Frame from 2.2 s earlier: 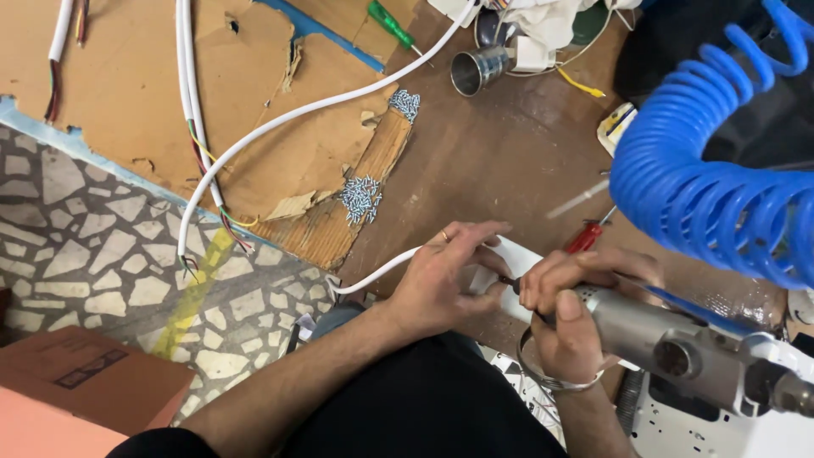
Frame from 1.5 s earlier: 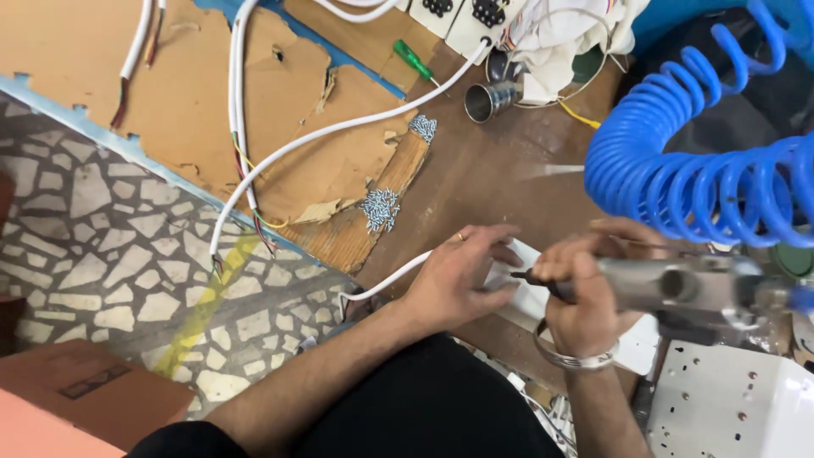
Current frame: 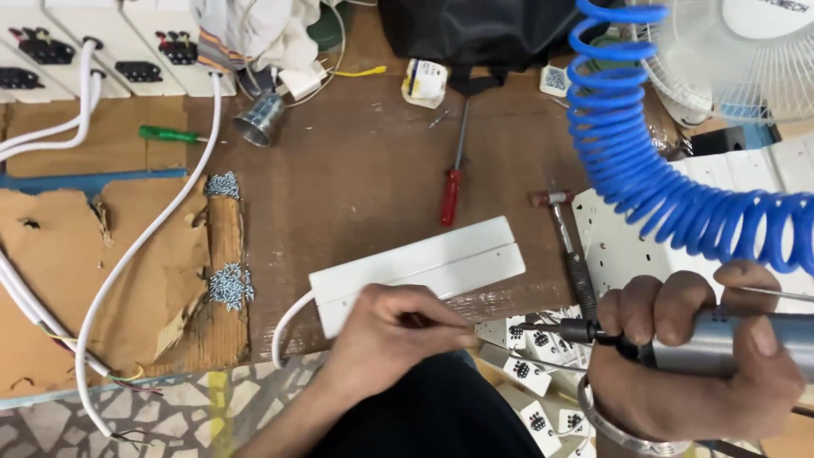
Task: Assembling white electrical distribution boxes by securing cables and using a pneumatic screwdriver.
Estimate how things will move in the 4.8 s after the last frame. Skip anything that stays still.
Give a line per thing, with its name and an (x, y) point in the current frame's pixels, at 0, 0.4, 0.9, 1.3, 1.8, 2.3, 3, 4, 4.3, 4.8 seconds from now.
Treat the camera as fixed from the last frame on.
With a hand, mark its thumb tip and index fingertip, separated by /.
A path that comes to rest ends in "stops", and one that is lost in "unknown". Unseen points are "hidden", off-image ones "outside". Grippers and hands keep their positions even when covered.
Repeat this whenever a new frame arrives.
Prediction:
silver pneumatic screwdriver with blue coiled hose: (725, 343) (754, 303) (754, 269) (699, 253) (653, 244) (630, 282) (589, 269) (593, 271) (595, 270) (605, 271)
left hand: (459, 334)/(461, 325) (515, 306)/(522, 294) (533, 295)/(536, 283) (516, 290)/(506, 218) (506, 293)/(468, 246) (505, 279)/(472, 237) (509, 280)/(476, 232) (493, 263)/(489, 263) (496, 260)/(496, 252) (492, 278)/(489, 228)
right hand: (754, 333)/(716, 296) (785, 299)/(749, 259) (753, 261)/(719, 226) (648, 242)/(640, 214) (600, 233)/(604, 205) (569, 260)/(590, 224) (534, 272)/(534, 271) (566, 257)/(581, 237) (550, 262)/(562, 243) (538, 256)/(539, 254)

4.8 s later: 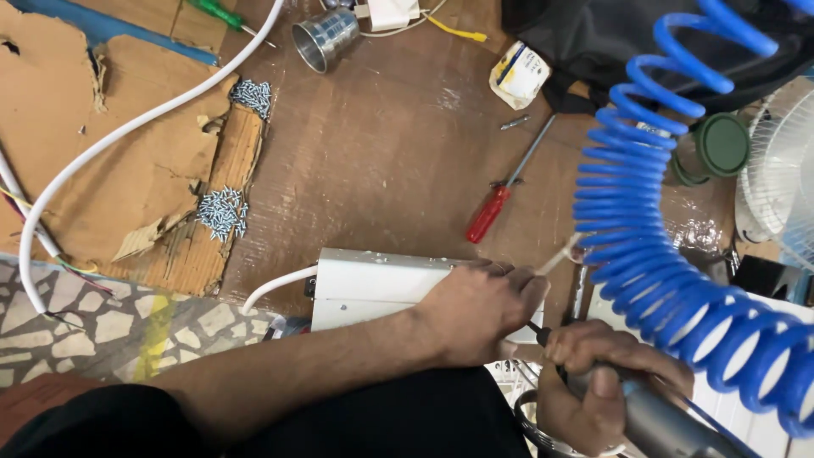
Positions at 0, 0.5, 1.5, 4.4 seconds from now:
silver pneumatic screwdriver with blue coiled hose: (651, 420) (678, 400) (765, 339) (499, 180)
white metal box with cable: (424, 293) (422, 299) (444, 338) outside
left hand: (505, 344)/(524, 290) (515, 351)/(526, 302) (408, 370)/(434, 289) outside/(789, 436)
right hand: (579, 362)/(576, 355) (602, 341)/(622, 333) (724, 345)/(744, 323) outside

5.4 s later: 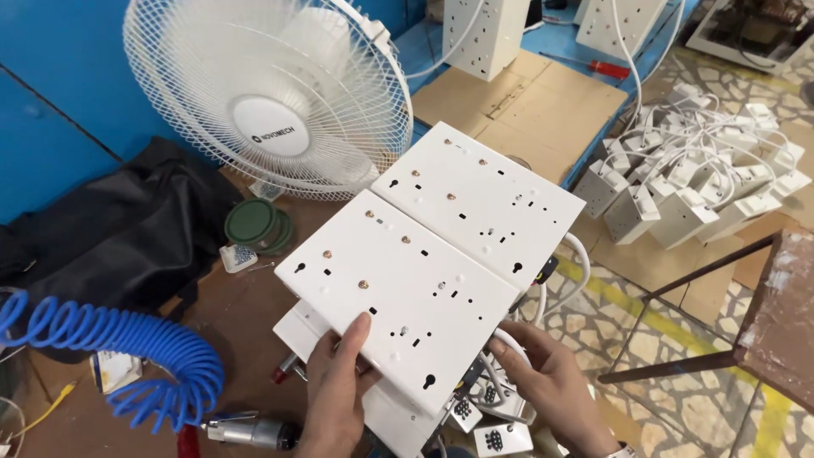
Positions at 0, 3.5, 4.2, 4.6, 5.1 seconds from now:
white metal box with cable: (397, 299) hidden outside stops
red-headed mallet with black handle: (295, 369) (295, 369) (295, 369) (295, 369) (383, 427)
right hand: (498, 347)/(493, 330) outside outside outside outside/(352, 440)

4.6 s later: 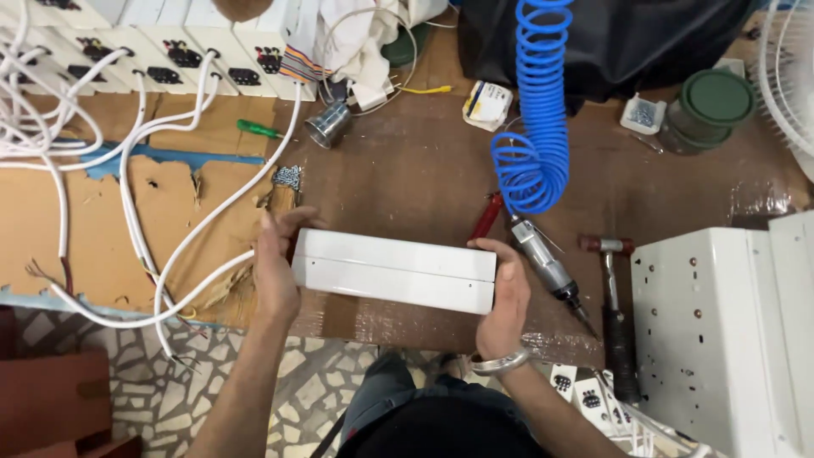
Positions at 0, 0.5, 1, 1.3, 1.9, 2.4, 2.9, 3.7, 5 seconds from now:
white metal box with cable: (394, 271) (379, 278) (342, 275) (340, 290) (371, 279) (370, 279) (342, 265) (415, 255) (399, 257)
red-headed mallet with black handle: (613, 309) (596, 277) (603, 294) (191, 311) (201, 324) (201, 326) (160, 313) (436, 364) (420, 304)
left hand: (271, 220)/(316, 218) (244, 224)/(289, 239) (249, 268)/(268, 241) (265, 331)/(278, 311) (247, 329)/(271, 332) (256, 329)/(280, 333) (247, 320)/(259, 310) (401, 299)/(403, 226) (347, 326)/(315, 297)
right hand: (509, 266)/(478, 249) (569, 289)/(580, 263) (565, 298)/(601, 281) (330, 308)/(338, 256) (314, 305)/(336, 233) (311, 304)/(333, 232) (269, 362)/(286, 294) (444, 351)/(435, 363) (525, 262)/(563, 241)

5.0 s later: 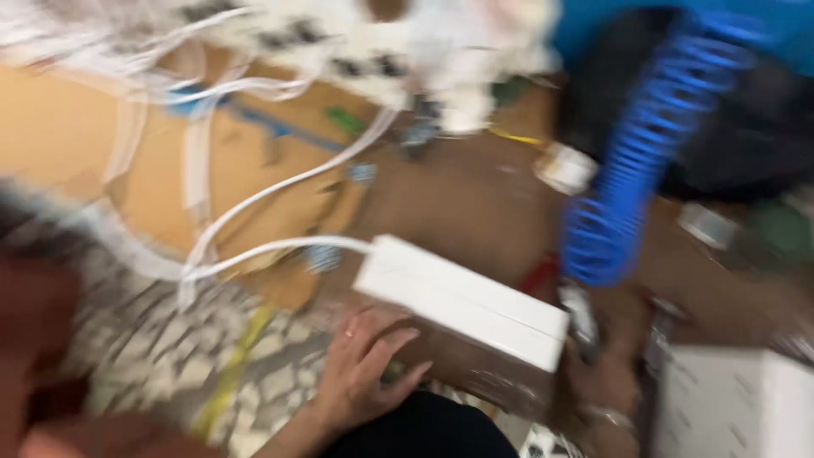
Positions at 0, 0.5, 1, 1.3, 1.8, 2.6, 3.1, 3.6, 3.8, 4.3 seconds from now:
silver pneumatic screwdriver with blue coiled hose: (581, 321) (541, 313) (442, 293) (287, 226) (272, 222) (181, 181) (27, 153) (73, 178) (129, 192) (102, 188)
left hand: (419, 360)/(406, 325) (299, 264)/(295, 255) (306, 263)/(301, 262) (296, 282)/(297, 278) (358, 325)/(369, 312) (373, 291)/(362, 235) (379, 287)/(361, 233) (378, 288)/(368, 234) (379, 285)/(361, 231) (380, 283)/(361, 224)

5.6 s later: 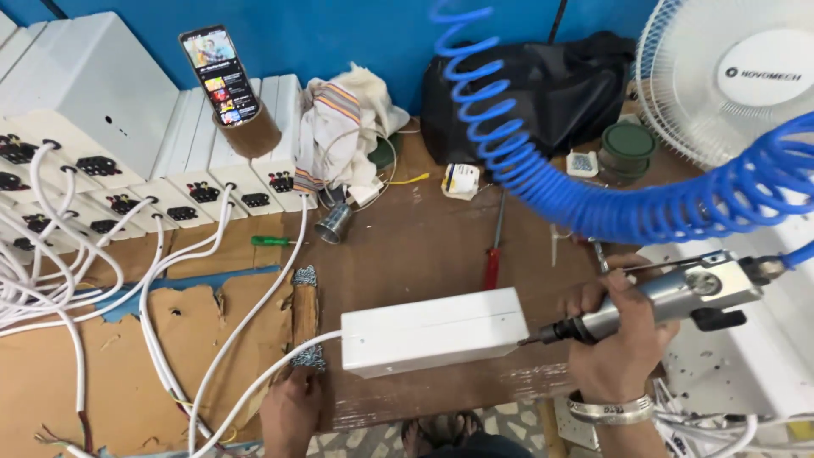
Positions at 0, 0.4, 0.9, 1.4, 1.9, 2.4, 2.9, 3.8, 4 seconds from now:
silver pneumatic screwdriver with blue coiled hose: (661, 300) (692, 298) (727, 315) (717, 316) (695, 315) (634, 302) (612, 312) (613, 312) (593, 284)
white metal box with cable: (435, 331) (435, 331) (435, 331) (435, 331) (435, 331) (453, 335) stops
left hand: (317, 379)/(312, 377) (317, 373)/(311, 366) (519, 370)/(527, 367) (530, 371)/(534, 358) (541, 369)/(539, 338) (535, 338)/(517, 286) (534, 340)/(509, 283) stops
right hand: (620, 281)/(625, 267) (642, 285)/(644, 266) (698, 307)/(666, 296) (679, 302)/(655, 283) (662, 306)/(640, 296) (578, 302)/(580, 276) (554, 313)/(563, 280) (543, 308)/(551, 282) (538, 299)/(540, 276)

